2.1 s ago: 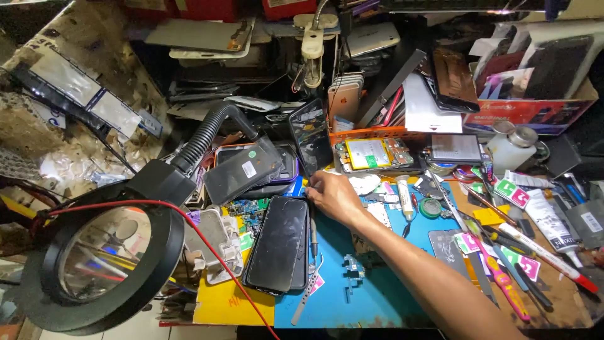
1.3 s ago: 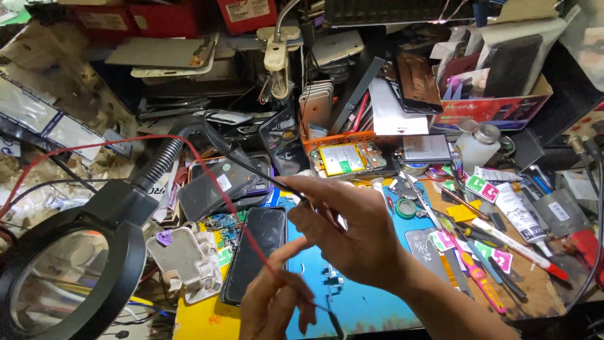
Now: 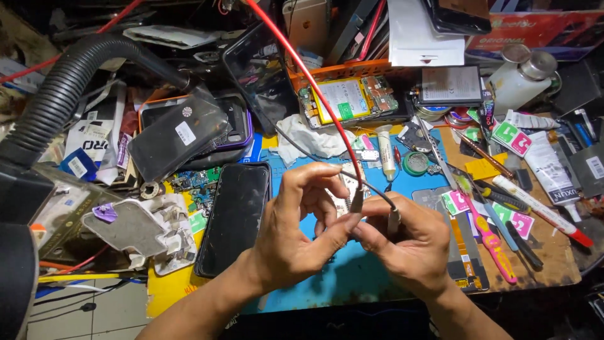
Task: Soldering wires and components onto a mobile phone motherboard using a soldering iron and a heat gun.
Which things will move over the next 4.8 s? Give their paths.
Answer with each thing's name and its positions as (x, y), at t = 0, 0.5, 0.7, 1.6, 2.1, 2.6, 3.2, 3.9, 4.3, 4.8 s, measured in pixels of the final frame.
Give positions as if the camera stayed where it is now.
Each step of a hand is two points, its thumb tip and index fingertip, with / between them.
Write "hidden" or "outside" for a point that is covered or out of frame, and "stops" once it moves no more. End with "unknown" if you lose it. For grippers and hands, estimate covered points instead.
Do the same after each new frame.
red multimeter probe with lead: (356, 202) (328, 211) (308, 198) (311, 209) stops
black multimeter probe with lead: (394, 221) (399, 233) (410, 245) (387, 258) (387, 258) (386, 256) stops
left hand: (357, 224)/(339, 171) (341, 214)/(343, 203) (317, 203)/(324, 200) (325, 211)/(331, 210) stops
right hand: (354, 226)/(361, 215) (378, 229)/(374, 215) (397, 247)/(388, 224) (386, 259)/(396, 248) (383, 260)/(392, 247) (383, 257)/(391, 245) stops

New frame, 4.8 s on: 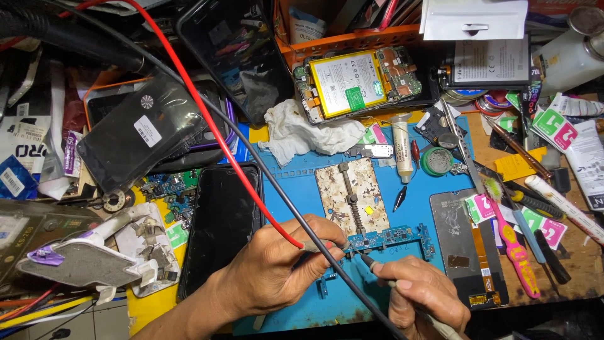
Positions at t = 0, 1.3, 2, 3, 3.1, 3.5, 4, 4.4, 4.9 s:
red multimeter probe with lead: (316, 246) (314, 247) (319, 249) (311, 236) (313, 237) (311, 235) (316, 247) stops
black multimeter probe with lead: (401, 290) (401, 293) (402, 294) (390, 285) (390, 286) (390, 286) (402, 296) (397, 300) (388, 301)
left hand: (336, 254)/(339, 247) (331, 258)/(339, 249) (332, 258)/(338, 249) (328, 246)/(327, 239) (329, 246)/(328, 240) (329, 246)/(330, 237) (335, 264)/(334, 256) (338, 264)/(342, 253) (334, 265)/(340, 250)
right hand: (397, 290)/(406, 277) (395, 296)/(409, 281) (393, 300)/(406, 281) (382, 295)/(388, 274) (383, 295)/(388, 274) (381, 296)/(386, 273) (402, 314)/(415, 295) (392, 319)/(407, 294) (386, 327)/(395, 294)

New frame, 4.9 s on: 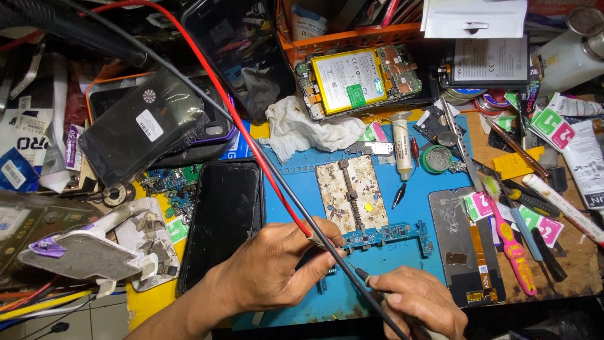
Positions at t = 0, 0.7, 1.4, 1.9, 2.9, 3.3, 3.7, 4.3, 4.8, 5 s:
red multimeter probe with lead: (319, 241) (322, 242) (323, 246) (325, 247) (323, 247) (328, 255) stops
black multimeter probe with lead: (387, 296) (384, 296) (384, 296) (385, 296) (386, 296) (392, 294) (390, 294) (390, 294) (410, 284) (418, 281)
left hand: (334, 258)/(341, 244) (336, 258)/(341, 246) (336, 261)/(342, 246) (342, 263)/(341, 250) (338, 263)/(340, 249) (341, 268)/(340, 256) (341, 270)/(339, 258) (344, 269)/(334, 261) stops
right hand: (385, 321)/(394, 289) (380, 325)/(391, 291) (379, 326)/(390, 291) (379, 321)/(390, 292) (382, 320)/(393, 291) (381, 315)/(391, 283) (384, 316)/(392, 284) (389, 319)/(389, 282) (410, 297)/(421, 279) (415, 292)/(430, 277)

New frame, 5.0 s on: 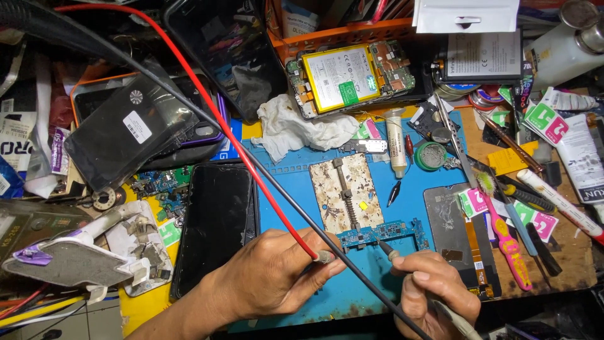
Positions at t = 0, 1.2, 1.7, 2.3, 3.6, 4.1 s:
red multimeter probe with lead: (325, 257) (320, 250) (320, 250) (320, 250) (315, 245) (315, 244)
black multimeter probe with lead: (413, 278) (375, 299) (371, 297) (370, 297) (382, 294) (381, 294)
left hand: (338, 270)/(326, 262) (334, 263)/(333, 250) (339, 259)/(333, 248) (338, 259)/(332, 249) (331, 258)/(322, 240) (330, 255)/(325, 238)
right hand: (410, 289)/(425, 273) (371, 317)/(379, 296) (365, 313)/(367, 295) (368, 312)/(367, 294) (373, 319)/(381, 286) (374, 320)/(381, 285)

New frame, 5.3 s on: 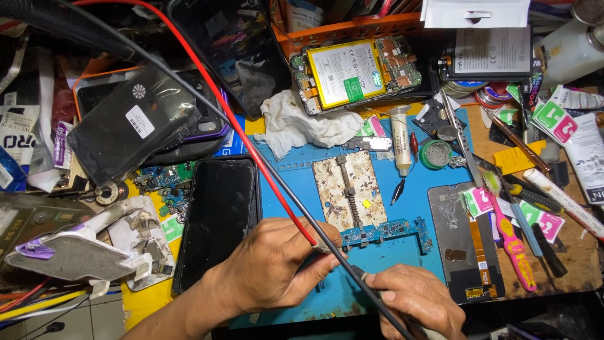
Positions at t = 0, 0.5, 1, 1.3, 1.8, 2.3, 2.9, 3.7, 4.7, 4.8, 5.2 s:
red multimeter probe with lead: (323, 246) (323, 247) (310, 256) (301, 230) (288, 232) (290, 222) (294, 221) (298, 219) (292, 218) stops
black multimeter probe with lead: (385, 296) (384, 297) (408, 314) (363, 248) (307, 224) (308, 222) (311, 222) (314, 217) (307, 216) stops
red alligator clip: (413, 142) (413, 142) (413, 142) (413, 142) (413, 142) hidden hidden (351, 246) (349, 252) stops
left hand: (338, 262)/(338, 245) (341, 262)/(336, 248) (332, 260)/(341, 258) (317, 248)/(333, 224) (317, 236)/(327, 217) (313, 230)/(316, 213) (315, 229)/(315, 214) (321, 226)/(321, 209) (313, 223)/(313, 210) stops
right hand: (380, 325)/(389, 290) (379, 317)/(385, 289) (375, 293)/(376, 272) (339, 251)/(341, 227) (329, 218)/(313, 173) (422, 141)/(420, 142) (408, 168)/(403, 155) (363, 248)/(353, 230) (368, 257)/(358, 240) (374, 257)/(359, 243) (368, 259)/(355, 247)

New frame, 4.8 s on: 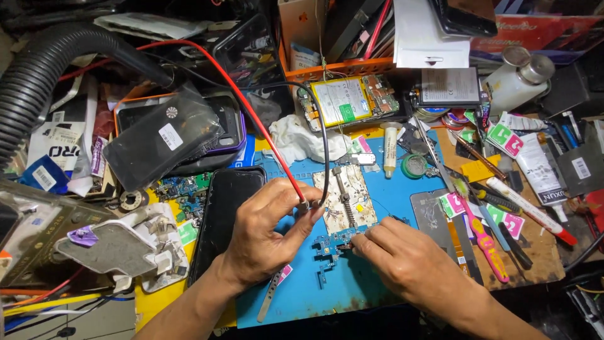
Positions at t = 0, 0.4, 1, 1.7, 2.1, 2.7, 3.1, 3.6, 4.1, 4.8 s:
black alligator clip: (402, 209) (402, 209) (402, 209) (402, 209) hidden hidden hidden hidden hidden (347, 258)
right hand: (368, 252)/(355, 239) (364, 252)/(353, 242) (361, 252)/(352, 243) (416, 226)/(393, 211) (410, 226)/(388, 206) (409, 231)/(393, 213) (405, 231)/(396, 218) (392, 217)/(392, 204) (396, 257)/(378, 242) (360, 272)/(354, 264)

